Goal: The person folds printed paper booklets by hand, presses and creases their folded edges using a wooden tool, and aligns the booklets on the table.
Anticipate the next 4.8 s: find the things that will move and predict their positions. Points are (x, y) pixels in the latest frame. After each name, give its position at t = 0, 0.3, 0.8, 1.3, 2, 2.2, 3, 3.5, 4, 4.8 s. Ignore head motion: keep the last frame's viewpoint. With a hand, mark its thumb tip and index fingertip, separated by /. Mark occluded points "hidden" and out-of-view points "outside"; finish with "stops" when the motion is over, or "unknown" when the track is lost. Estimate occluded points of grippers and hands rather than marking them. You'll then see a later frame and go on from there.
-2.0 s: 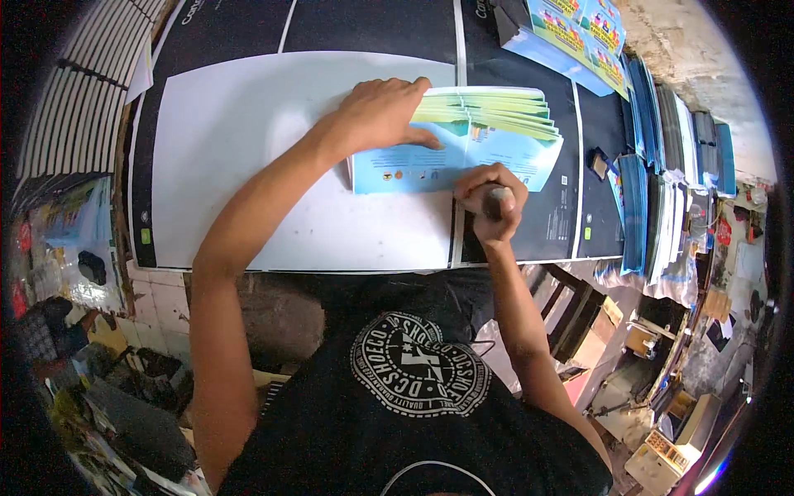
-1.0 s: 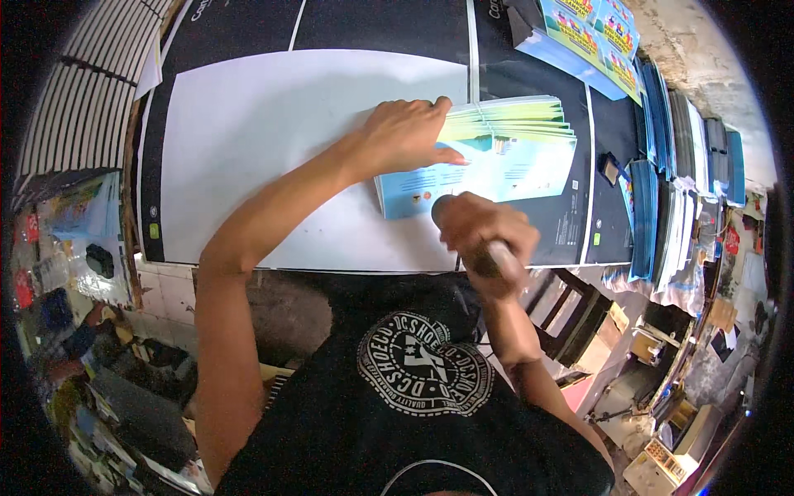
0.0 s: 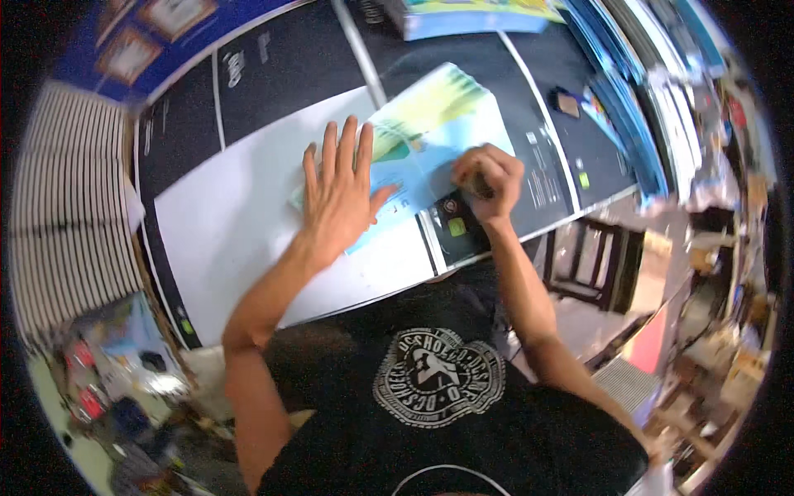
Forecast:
stack of blue printed booklets: (412, 155) (420, 147) (413, 146) (415, 160) (379, 152) (383, 142) (399, 136) (398, 130) (389, 120) (410, 119)
brown cylindrical wooden tool: (479, 181) (521, 155) (523, 133) (533, 76) (544, 91) stops
left hand: (393, 193)/(361, 137) (403, 207)/(379, 148) (379, 199)/(354, 141) (407, 168)/(395, 130) (362, 150)/(364, 155) (365, 133)/(370, 137) (376, 132)/(382, 136) (372, 130)/(381, 128) (365, 124)/(384, 124) (380, 112)/(404, 118)
right hand: (480, 165)/(461, 175) (532, 134)/(512, 148) (526, 112)/(511, 133) (522, 65)/(514, 77) (594, 107)/(597, 103) (569, 128)/(575, 117) (624, 150)/(618, 129) (513, 66)/(519, 69) (424, 100)/(420, 105) (433, 107)/(429, 100)

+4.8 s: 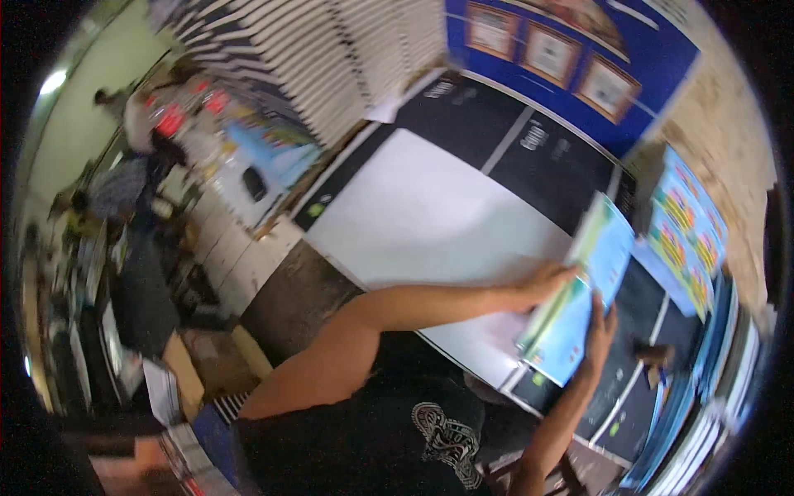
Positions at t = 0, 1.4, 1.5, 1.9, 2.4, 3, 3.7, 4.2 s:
stack of blue printed booklets: (581, 288) (572, 252) (567, 250) (570, 265) (564, 271) (538, 268) (502, 227) (535, 276)
left hand: (578, 267)/(579, 283) (559, 226)/(563, 245) (556, 225)/(560, 243) (560, 234)/(563, 254) (548, 243)/(548, 253) (525, 245)/(526, 248) (475, 209)/(487, 211) (523, 250)/(525, 257)
right hand: (598, 296)/(597, 288) (602, 293)/(610, 285) (597, 299)/(625, 286) (597, 299)/(593, 292) (581, 286)/(565, 297) (572, 280)/(548, 293) (568, 288)/(566, 277) (559, 288)/(542, 294)

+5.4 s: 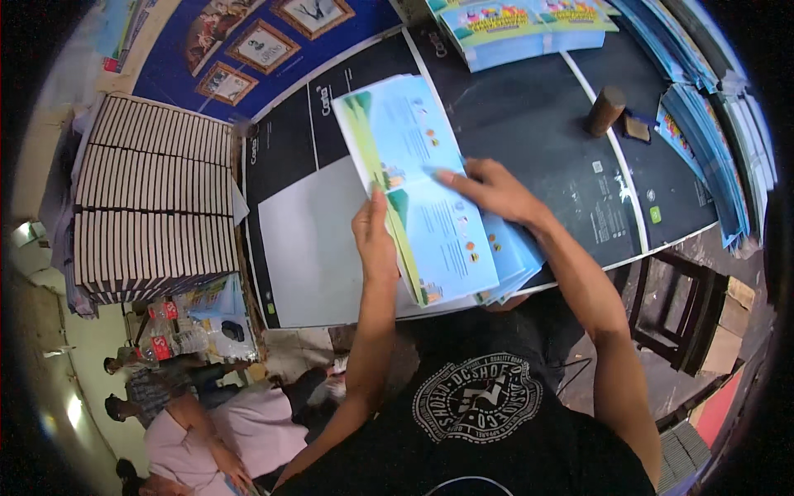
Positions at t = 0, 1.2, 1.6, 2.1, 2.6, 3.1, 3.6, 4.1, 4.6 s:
stack of blue printed booklets: (419, 186) (430, 190) (424, 192) (392, 183) (421, 186) (395, 183) (423, 190) (398, 188) (396, 196)
left hand: (368, 193)/(390, 186) (385, 189)/(414, 188) (371, 189)/(396, 184) (345, 190)/(371, 180) (362, 187)/(386, 182) (347, 194)/(370, 182) (367, 188)/(391, 181) (351, 201)/(374, 188) (344, 211)/(368, 199)
right hand: (443, 168)/(451, 185) (442, 170)/(454, 169) (445, 170)/(449, 166) (451, 171)/(455, 158) (449, 171)/(457, 166) (452, 167)/(452, 155) (443, 178)/(452, 171) (443, 181)/(450, 170) (444, 186)/(453, 163)

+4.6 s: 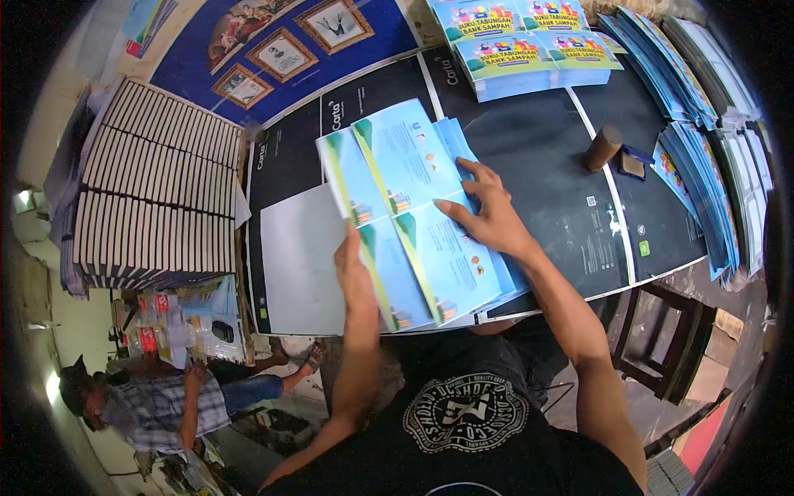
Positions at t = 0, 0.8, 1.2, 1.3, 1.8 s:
stack of blue printed booklets: (397, 217) (425, 215) (352, 219) (344, 219) (410, 214)
left hand: (346, 226)/(369, 217) (380, 215)/(406, 211) (310, 232)/(335, 216) (302, 233)/(329, 216) (367, 220)/(390, 209)
right hand: (443, 211)/(453, 190) (441, 209)/(449, 208) (443, 210)/(451, 197) (445, 208)/(456, 186) (431, 221)/(444, 210)

